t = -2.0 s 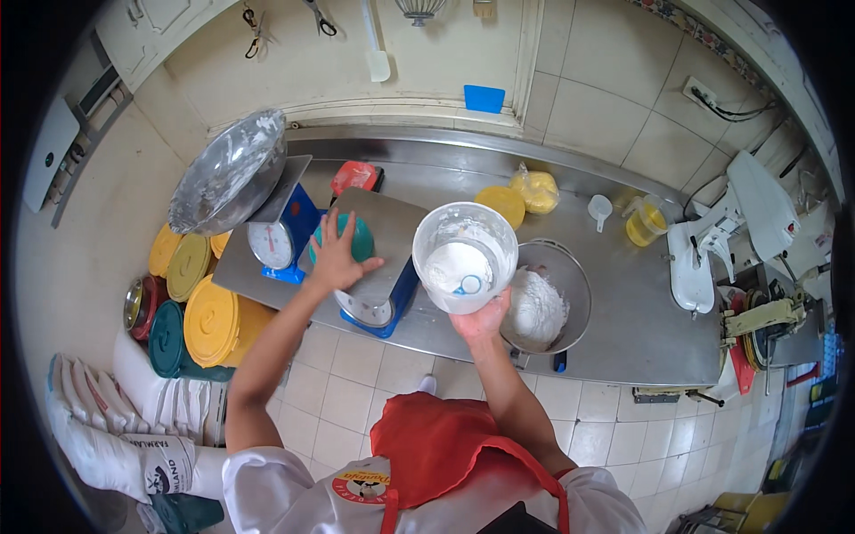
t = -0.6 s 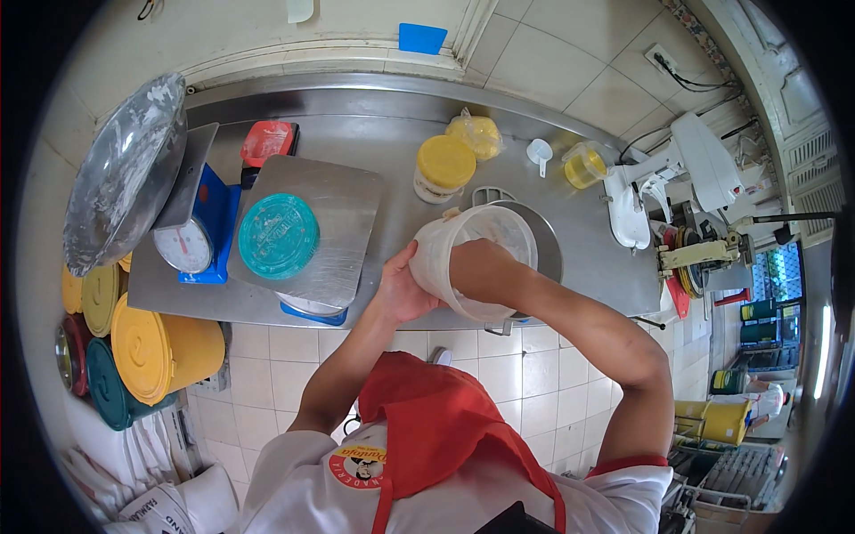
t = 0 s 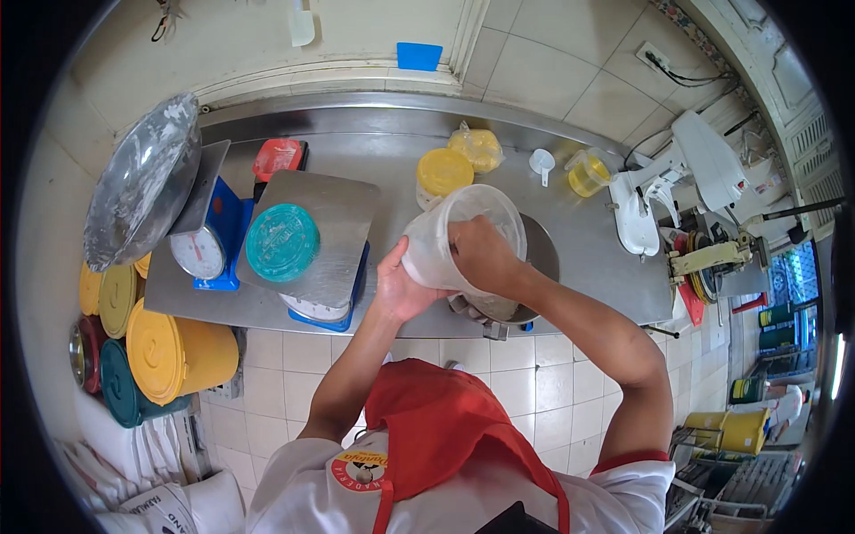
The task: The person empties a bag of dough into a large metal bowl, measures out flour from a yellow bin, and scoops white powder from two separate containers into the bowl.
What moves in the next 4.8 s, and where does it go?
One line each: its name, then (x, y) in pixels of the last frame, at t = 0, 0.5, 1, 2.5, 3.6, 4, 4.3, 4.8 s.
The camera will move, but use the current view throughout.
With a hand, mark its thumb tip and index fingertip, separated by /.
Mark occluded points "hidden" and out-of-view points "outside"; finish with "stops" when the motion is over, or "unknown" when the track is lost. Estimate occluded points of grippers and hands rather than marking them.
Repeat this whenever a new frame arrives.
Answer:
clear tub of white powder (teal-lid tub): (460, 242) (456, 239) (439, 228) (441, 255) (460, 254) (453, 249) (427, 246) (405, 267)
blue measuring scoop: hidden (445, 258) (510, 206) (454, 248) (445, 273) (490, 238) (517, 232) (505, 220)
left hand: (398, 237)/(443, 228) (409, 230)/(445, 223) (382, 228)/(420, 218) (378, 251)/(420, 233) (418, 237)/(449, 237) (408, 238)/(435, 236) (372, 250)/(403, 238) (343, 278)/(384, 257)
right hand: (444, 248)/(441, 242) (466, 255)/(452, 250) (534, 199)/(522, 198) (487, 253)/(475, 240) (463, 263)/(454, 259) (505, 226)/(494, 228) (541, 225)/(531, 224) (528, 216)/(520, 213)

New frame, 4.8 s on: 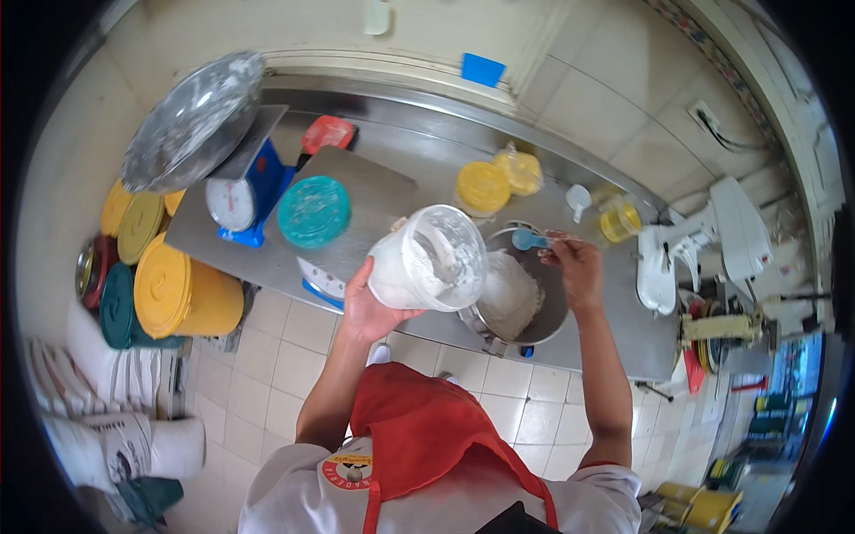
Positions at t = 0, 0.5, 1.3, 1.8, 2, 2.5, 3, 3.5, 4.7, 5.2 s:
clear tub of white powder (teal-lid tub): (426, 262) (333, 309) (358, 286) (452, 197) (509, 52) hidden outside hidden hidden hidden
teal lid: (314, 211) (305, 213) (390, 262) (498, 161) (576, 18) hidden hidden hidden hidden hidden
blue measuring scoop: (530, 240) (324, 313) (324, 313) (324, 313) (324, 313) hidden hidden hidden hidden hidden
clear labelled tub of white powder (yellow-lid tub): (474, 206) (474, 206) (474, 206) (474, 206) (474, 206) (474, 206) (474, 206) (477, 213) (496, 280) (466, 277)
yellow lid: (484, 186) (484, 186) (484, 186) (484, 186) (484, 186) (484, 186) (484, 186) (489, 196) (503, 267) (349, 208)
left hand: (365, 256)/(408, 248) (273, 323)/(308, 294) (312, 288)/(354, 261) (407, 219)/(440, 183) (439, 61)/(490, 41) unknown
right hand: (553, 242)/(546, 237) (301, 241)/(295, 181) (424, 311)/(357, 246) (481, 204)/(516, 120) (535, 92)/(601, 33) unknown

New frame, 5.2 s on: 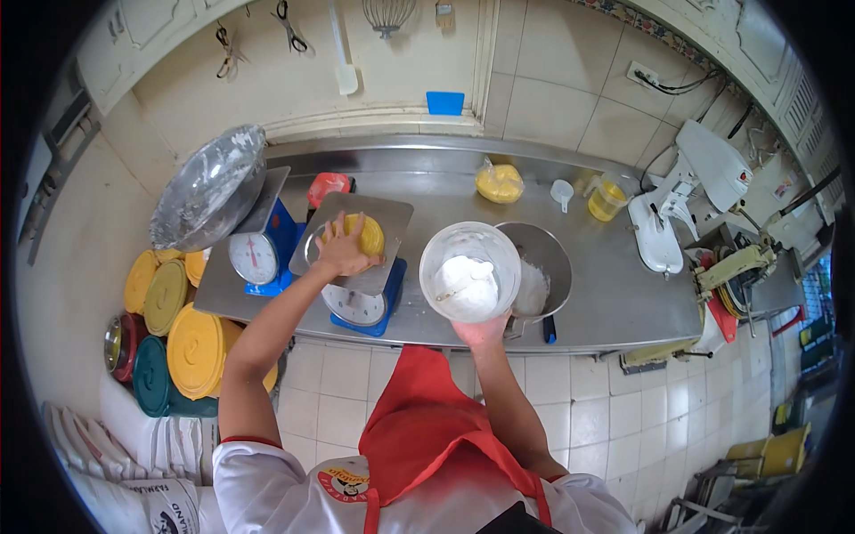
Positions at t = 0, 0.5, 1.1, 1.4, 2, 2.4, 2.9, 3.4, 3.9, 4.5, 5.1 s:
clear labelled tub of white powder (yellow-lid tub): (469, 272) (442, 328) (437, 341) (440, 340) (438, 341) (433, 342) (435, 338) (444, 343) (429, 336) (443, 346) (439, 338)
white measuring spoon: (457, 290) (457, 290) (432, 313) (419, 325) (433, 331) (424, 334) (414, 337) (404, 340) (444, 333) (432, 335) (421, 337)
left hand: (381, 262)/(358, 216) (404, 307)/(441, 304) (389, 314)/(426, 309) (386, 314)/(423, 308) (391, 313)/(428, 305) (386, 316)/(424, 304) (389, 310)/(425, 306) (407, 311)/(433, 317) (388, 305)/(424, 305) (410, 313)/(435, 319) (405, 306)/(433, 311)
right hand: (511, 285)/(484, 259) (471, 320)/(474, 305) (425, 331)/(422, 324) (419, 330)/(425, 326) (435, 337)/(440, 334) (435, 331)/(439, 329) (425, 358)/(424, 352) (429, 350)/(422, 338) (444, 335)/(446, 338) (429, 351)/(420, 338) (445, 337)/(443, 332)

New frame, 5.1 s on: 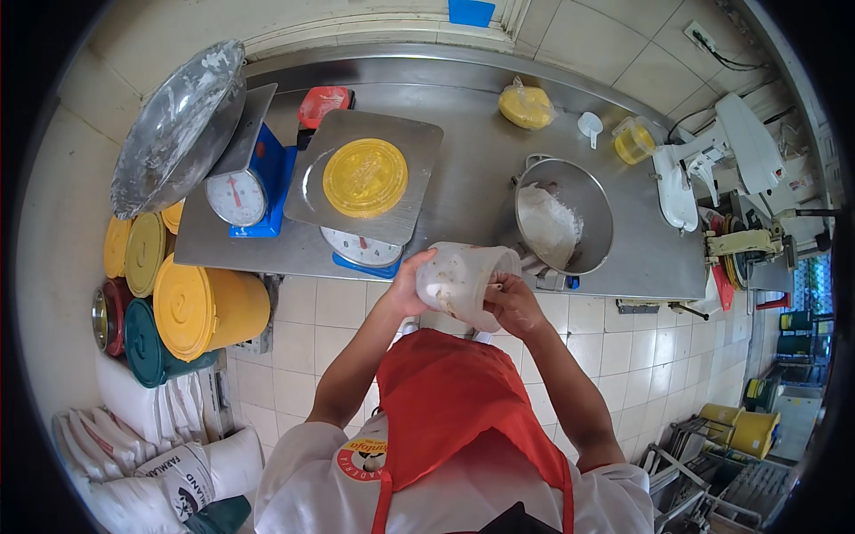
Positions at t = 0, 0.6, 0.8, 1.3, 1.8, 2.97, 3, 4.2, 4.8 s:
clear labelled tub of white powder (yellow-lid tub): (465, 283) (453, 270) (457, 271) (454, 278) (469, 283) (471, 276) (472, 276) (456, 278) hidden
white measuring spoon: (454, 291) (549, 235) (563, 224) (480, 293) (469, 299) (444, 288) (444, 288) (488, 285) (502, 281)
left hand: (433, 251)/(461, 255) (405, 246)/(440, 245) (409, 246)/(445, 246) (405, 249)/(443, 245) (425, 249)/(461, 245) (439, 245)/(464, 252) (439, 245)/(464, 253) (410, 246)/(448, 243) unknown
right hand: (481, 291)/(477, 284) (579, 244)/(582, 248) (573, 226)/(576, 231) (501, 285)/(504, 288) (472, 298)/(474, 293) (475, 292)/(465, 274) (477, 289)/(467, 272) (502, 287)/(507, 279) (514, 276)/(516, 278)

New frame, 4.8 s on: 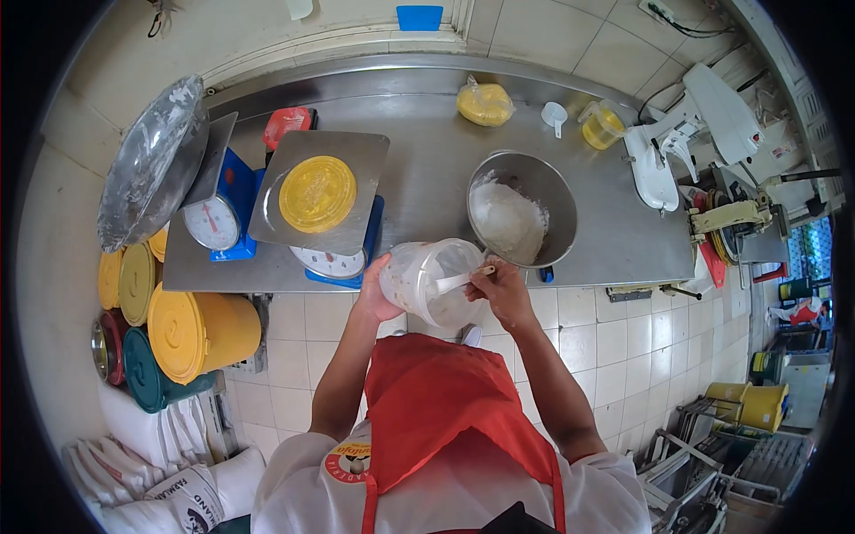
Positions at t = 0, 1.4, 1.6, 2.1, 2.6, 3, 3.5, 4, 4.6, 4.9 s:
clear labelled tub of white powder (yellow-lid tub): hidden (279, 321) (263, 313) (268, 253) hidden hidden hidden hidden hidden hidden
yellow lid: (318, 194) (237, 304) (235, 314) (292, 211) hidden hidden hidden hidden hidden hidden
right hand: (472, 274)/(474, 276) (282, 333)/(222, 284) (286, 341)/(224, 303) (307, 235)/(303, 146) unknown

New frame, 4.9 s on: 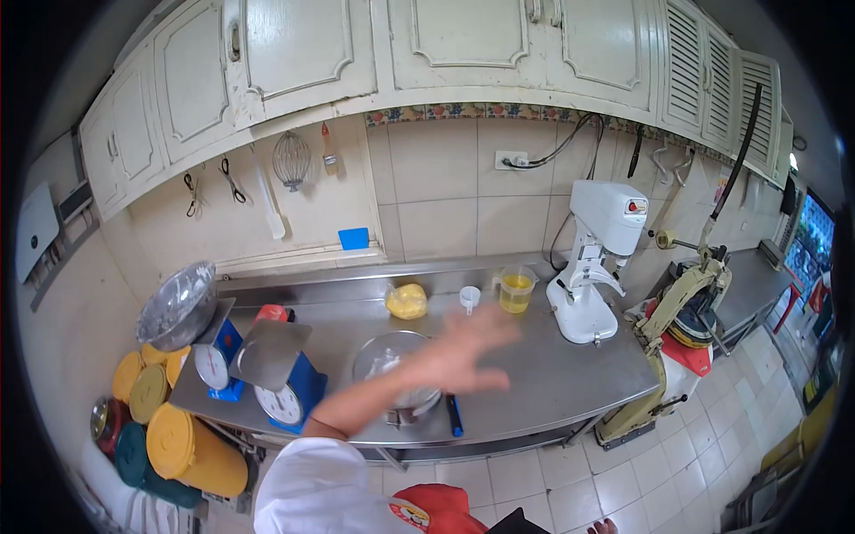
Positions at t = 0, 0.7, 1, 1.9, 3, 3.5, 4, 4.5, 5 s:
clear plastic bag: hidden hidden hidden hidden (781, 170) (781, 163) (781, 156) (781, 150) (791, 218)
left hand: (501, 385)/(515, 333) (724, 456)/(736, 449) (745, 428)/(755, 425) (795, 331)/(797, 327) (786, 177)/(781, 174) unknown
right hand: (602, 524)/(607, 518) (704, 512)/(714, 508) (716, 483)/(720, 482) (767, 429)/(765, 430) (791, 370)/(790, 370) (785, 356)/(784, 358) (788, 338)/(787, 340) (785, 343)/(783, 346) (784, 281)/(782, 282)

